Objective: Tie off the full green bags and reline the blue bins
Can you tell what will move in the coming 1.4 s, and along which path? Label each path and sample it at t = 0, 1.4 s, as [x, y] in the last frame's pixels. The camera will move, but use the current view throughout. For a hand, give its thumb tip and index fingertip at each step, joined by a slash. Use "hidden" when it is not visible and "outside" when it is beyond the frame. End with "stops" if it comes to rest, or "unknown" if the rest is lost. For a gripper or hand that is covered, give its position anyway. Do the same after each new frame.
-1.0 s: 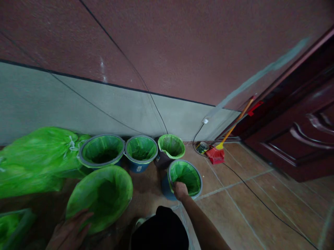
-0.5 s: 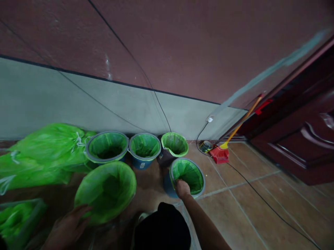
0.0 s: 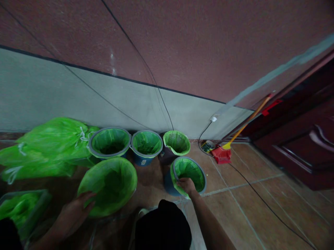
grey bin rim ring: [188, 176] [108, 185]
left hand: [93, 202]/[96, 197] [81, 184]/[85, 185]
right hand: [179, 183]/[179, 187] [135, 176]/[137, 168]

